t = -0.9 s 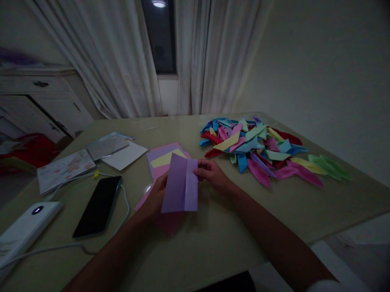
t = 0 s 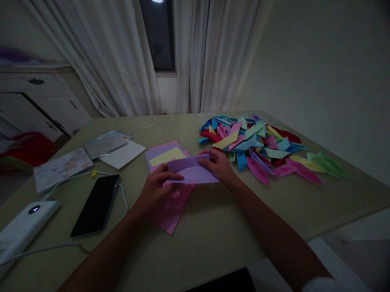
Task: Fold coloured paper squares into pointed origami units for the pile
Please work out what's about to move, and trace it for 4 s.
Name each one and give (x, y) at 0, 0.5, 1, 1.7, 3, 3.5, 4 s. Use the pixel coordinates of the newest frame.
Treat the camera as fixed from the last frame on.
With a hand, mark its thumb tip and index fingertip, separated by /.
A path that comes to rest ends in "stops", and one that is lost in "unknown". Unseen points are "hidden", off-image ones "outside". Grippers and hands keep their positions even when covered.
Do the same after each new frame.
purple paper square: (192, 170) (181, 160) stops
left hand: (183, 183)/(184, 178) (174, 168)/(171, 161) (174, 168)/(170, 162) (172, 167)/(164, 154) (175, 168)/(173, 166) stops
right hand: (197, 161)/(201, 157) (199, 163)/(195, 154) (195, 160)/(200, 162) (193, 164)/(197, 154) (199, 155)/(201, 158) (201, 154)/(201, 158) (197, 155)/(200, 153)

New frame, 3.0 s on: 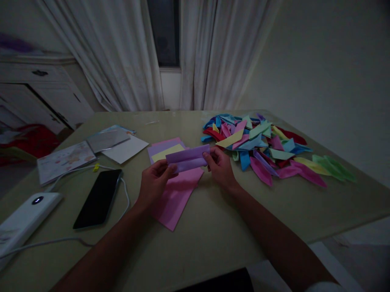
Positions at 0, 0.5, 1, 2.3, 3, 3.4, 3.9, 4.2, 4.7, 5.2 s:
purple paper square: (188, 159) (188, 160) (187, 159) (190, 160) (203, 161) (193, 156) (189, 159) (203, 150) (190, 183) (187, 184)
left hand: (178, 165)/(175, 162) (177, 163)/(174, 165) (176, 163)/(175, 162) (180, 168)/(179, 171) (189, 174)/(187, 181) (181, 167)/(180, 171) (179, 165)/(181, 166) (175, 163)/(172, 162) (188, 178)/(195, 177) (196, 185)/(196, 184)
right hand: (202, 153)/(204, 156) (204, 151)/(204, 156) (200, 153)/(203, 150) (206, 150)/(207, 156) (190, 165)/(182, 166) (230, 139)/(212, 145) (203, 152)/(203, 165) (213, 145)/(212, 154) (193, 173)/(194, 173) (190, 168)/(193, 178)

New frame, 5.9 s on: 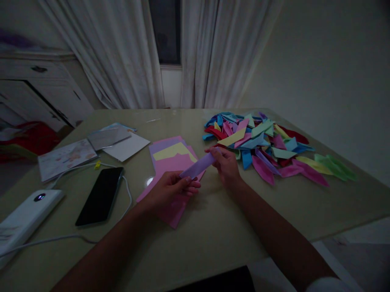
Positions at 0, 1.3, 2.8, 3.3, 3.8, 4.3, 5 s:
purple paper square: (196, 169) (189, 158) (182, 155) (182, 161) (182, 162) (183, 165) (183, 165)
left hand: (195, 178)/(197, 180) (173, 159)/(167, 158) (169, 161)/(173, 158) (173, 171)/(175, 165) (178, 173)/(179, 167) (182, 183)/(183, 167) (184, 182)/(182, 167)
right hand: (210, 147)/(211, 158) (203, 152)/(204, 157) (190, 181)/(186, 169) (189, 181)/(188, 179) (188, 185)/(183, 177) (188, 184)/(189, 183) (190, 181)/(192, 181)

